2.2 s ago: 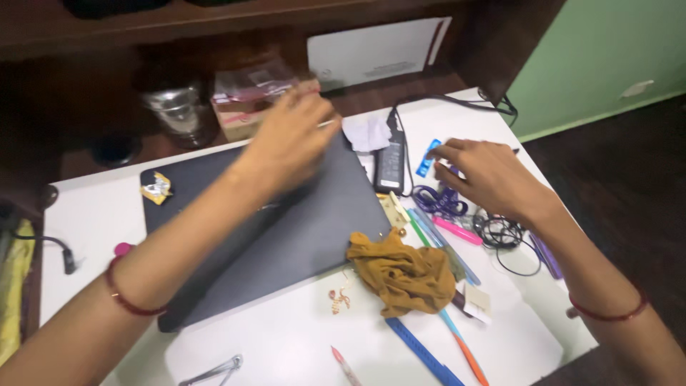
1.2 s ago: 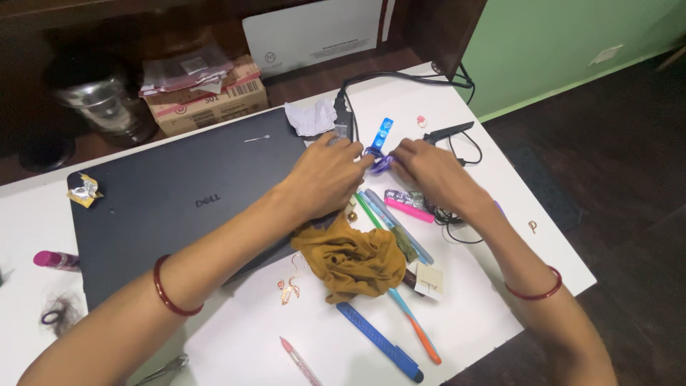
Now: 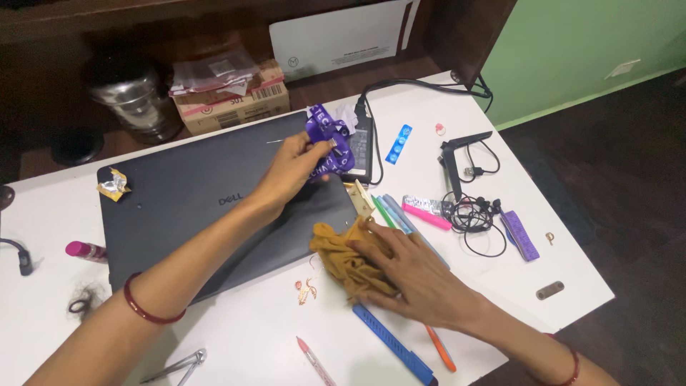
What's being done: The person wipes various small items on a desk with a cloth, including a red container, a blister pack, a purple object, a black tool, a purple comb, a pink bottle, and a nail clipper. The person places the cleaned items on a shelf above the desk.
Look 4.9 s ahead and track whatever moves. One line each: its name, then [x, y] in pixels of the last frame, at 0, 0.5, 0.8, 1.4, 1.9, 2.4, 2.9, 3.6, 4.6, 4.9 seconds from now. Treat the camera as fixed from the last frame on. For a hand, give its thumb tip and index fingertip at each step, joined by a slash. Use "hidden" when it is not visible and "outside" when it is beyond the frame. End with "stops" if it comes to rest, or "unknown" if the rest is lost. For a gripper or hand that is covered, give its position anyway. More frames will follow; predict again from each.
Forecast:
purple lanyard: [330, 143] [334, 149] [359, 165] [367, 167] [355, 84] hidden hidden [318, 81] stops
mustard yellow cloth: [349, 261] [377, 218] [415, 138] [403, 159] [360, 204] [347, 229] [347, 235] [331, 258] [335, 254] [446, 162]
orange and teal toothbrush: [437, 343] [438, 299] [399, 250] [390, 233] stops
blue blister pack: [399, 144] [399, 144] [399, 144] [399, 144] [399, 144] [399, 144] [399, 144] [416, 137] [422, 66] [414, 101]
left hand: [332, 140]/[337, 144] [330, 145]/[341, 123] [358, 157]/[365, 141] [359, 154]/[365, 154] [358, 85]/[356, 61] [315, 76]/[327, 64] [336, 77]/[346, 60] [399, 148]/[399, 143] [408, 73]/[397, 70] [399, 112]/[407, 104]
right hand: [361, 293]/[356, 237] [399, 226]/[389, 203] [418, 158]/[427, 121] [417, 169]/[412, 144] [381, 232]/[369, 208] [380, 254]/[359, 235] [381, 261]/[366, 244] [363, 298]/[347, 270] [368, 282]/[353, 264] [449, 182]/[461, 156]

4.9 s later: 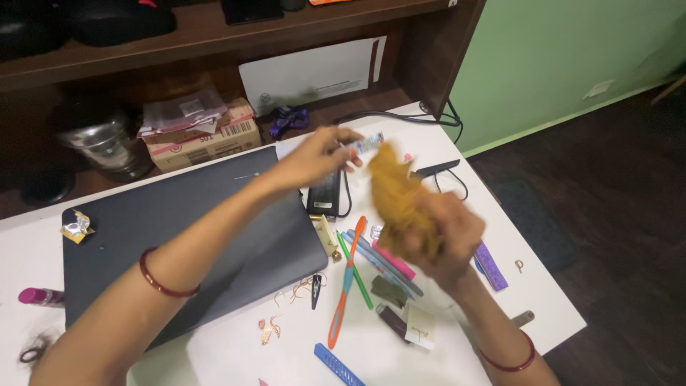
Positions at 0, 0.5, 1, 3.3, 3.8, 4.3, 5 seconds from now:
mustard yellow cloth: [399, 200] [393, 171] [389, 183] [352, 208] [354, 201] [309, 254] [296, 305]
blue blister pack: [367, 144] hidden hidden hidden outside hidden hidden
left hand: [361, 150]/[370, 141] [377, 173]/[382, 169] [360, 191]/[366, 182] unknown
right hand: [402, 219]/[410, 195] [389, 207]/[388, 171] [391, 208]/[390, 175] [363, 247]/[359, 212] [361, 242]/[359, 209] [334, 286]/[317, 265] [323, 328]/[300, 312]

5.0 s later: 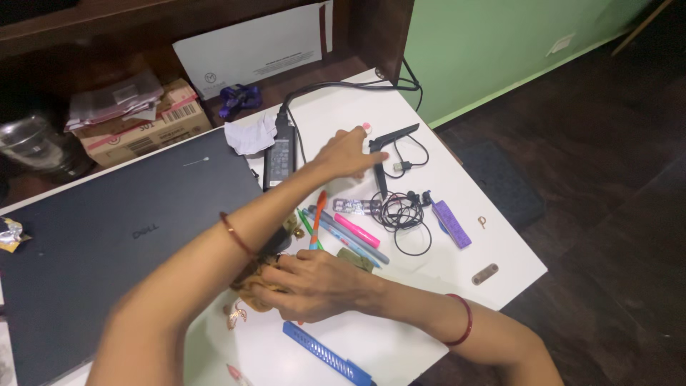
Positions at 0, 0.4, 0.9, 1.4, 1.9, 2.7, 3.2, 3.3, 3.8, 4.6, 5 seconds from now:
mustard yellow cloth: [255, 283] [258, 270] [286, 190] [282, 205] [304, 176] [262, 248] [272, 225] [271, 218] [284, 205] [326, 175] [333, 167]
black V-shaped plastic stand: [376, 145] [369, 132] [249, 148] [257, 212] [274, 189] [279, 191] [270, 194] [269, 193] [279, 178] [309, 209] [302, 207]
left hand: [382, 160]/[360, 137] [358, 140]/[354, 141] [242, 183]/[228, 157] [252, 232]/[262, 204] [270, 212]/[294, 199] [298, 251]/[274, 207] [271, 240]/[278, 215] [267, 239]/[272, 210] [276, 233]/[283, 215] [292, 249]/[297, 216] [294, 242]/[298, 218]
right hand: [285, 302]/[258, 289] [289, 288]/[259, 273] [304, 222]/[296, 197] [299, 224]/[273, 193] [313, 207]/[294, 177] [286, 287]/[261, 270] [294, 251]/[263, 236] [297, 246]/[264, 236] [297, 239]/[282, 209] [345, 185]/[311, 155] [341, 178]/[319, 148]

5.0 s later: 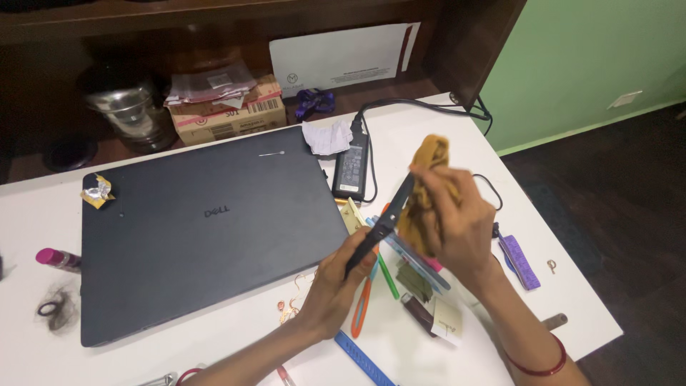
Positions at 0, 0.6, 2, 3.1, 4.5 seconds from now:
mustard yellow cloth: [427, 188] [415, 182] [381, 214] [368, 210] [393, 205]
black V-shaped plastic stand: [387, 222] [334, 201] [330, 220] [366, 207] [384, 235]
left hand: [372, 255]/[373, 232] [330, 220]/[356, 205] [344, 219]/[373, 230] [335, 216]/[364, 230] [358, 240]/[358, 208]
right hand: [430, 200]/[419, 167] [430, 201]/[431, 171] [386, 232]/[363, 215] [379, 223]/[352, 211] [382, 225]/[377, 195]

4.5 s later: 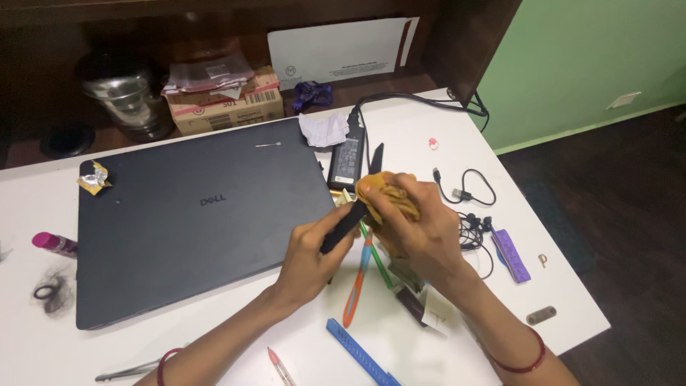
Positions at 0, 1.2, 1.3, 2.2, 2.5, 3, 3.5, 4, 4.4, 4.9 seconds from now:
mustard yellow cloth: [388, 198] [397, 266] [401, 264] [407, 264] [408, 266] [413, 265] [414, 262] [410, 270] [409, 271] [412, 276]
black V-shaped plastic stand: [357, 212] [390, 58] [393, 55] [394, 73] [399, 78] stops
small pink ring: [433, 143] [433, 143] [433, 143] [433, 143] [433, 143] [421, 113] [430, 96] [441, 74] stops
short black USB cable: [466, 188] [466, 188] [466, 188] [466, 188] [466, 188] [466, 188] [466, 188] [466, 188] [463, 181] [438, 167]
left hand: [353, 233]/[354, 201] [387, 66]/[376, 68] [393, 63]/[376, 63] [390, 76]/[395, 56] [435, 142]/[440, 132] [414, 110]/[418, 109] [415, 79]/[415, 57] [448, 199]/[471, 182] [445, 203]/[463, 192] [439, 194]/[438, 182]
right hand: [377, 218]/[372, 188] [336, 280]/[324, 252] [339, 280]/[329, 254] [345, 278]/[333, 253] [345, 278]/[339, 257] [347, 278]/[340, 256] [350, 276]/[343, 252] [345, 291]/[341, 269] stops

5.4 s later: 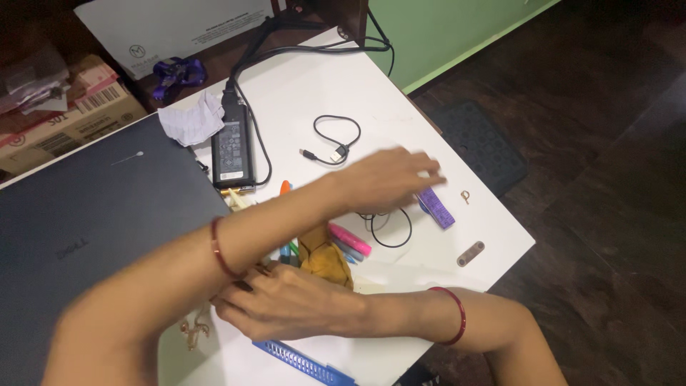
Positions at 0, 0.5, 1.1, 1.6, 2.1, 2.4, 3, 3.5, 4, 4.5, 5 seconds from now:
mustard yellow cloth: [322, 262] [322, 263] [230, 277] [174, 240] [155, 252] [199, 252] [171, 261] [196, 229] [180, 255] [177, 260] [189, 272]
purple brush with blue handle: [434, 207] [437, 203] [230, 109] [180, 270] [113, 282] [146, 286] [144, 290] [168, 287] [165, 293] [174, 297] [150, 292]
left hand: [415, 198]/[439, 180] [432, 190]/[431, 183] [238, 139]/[247, 134] [186, 283]/[206, 289] [138, 296]/[175, 288] [111, 313]/[110, 260] [126, 304]/[118, 258] [135, 308]/[132, 262] [139, 311]/[141, 268] [144, 318]/[150, 274] [138, 320]/[147, 291]
right hand: [241, 307]/[227, 292] [251, 307]/[232, 290] [252, 298]/[221, 282] [207, 258]/[148, 242] [189, 275]/[131, 256] [216, 244]/[162, 215] [212, 274]/[156, 261] [229, 252]/[178, 224] [227, 265]/[166, 262] [220, 272]/[162, 271] [232, 270]/[168, 295]

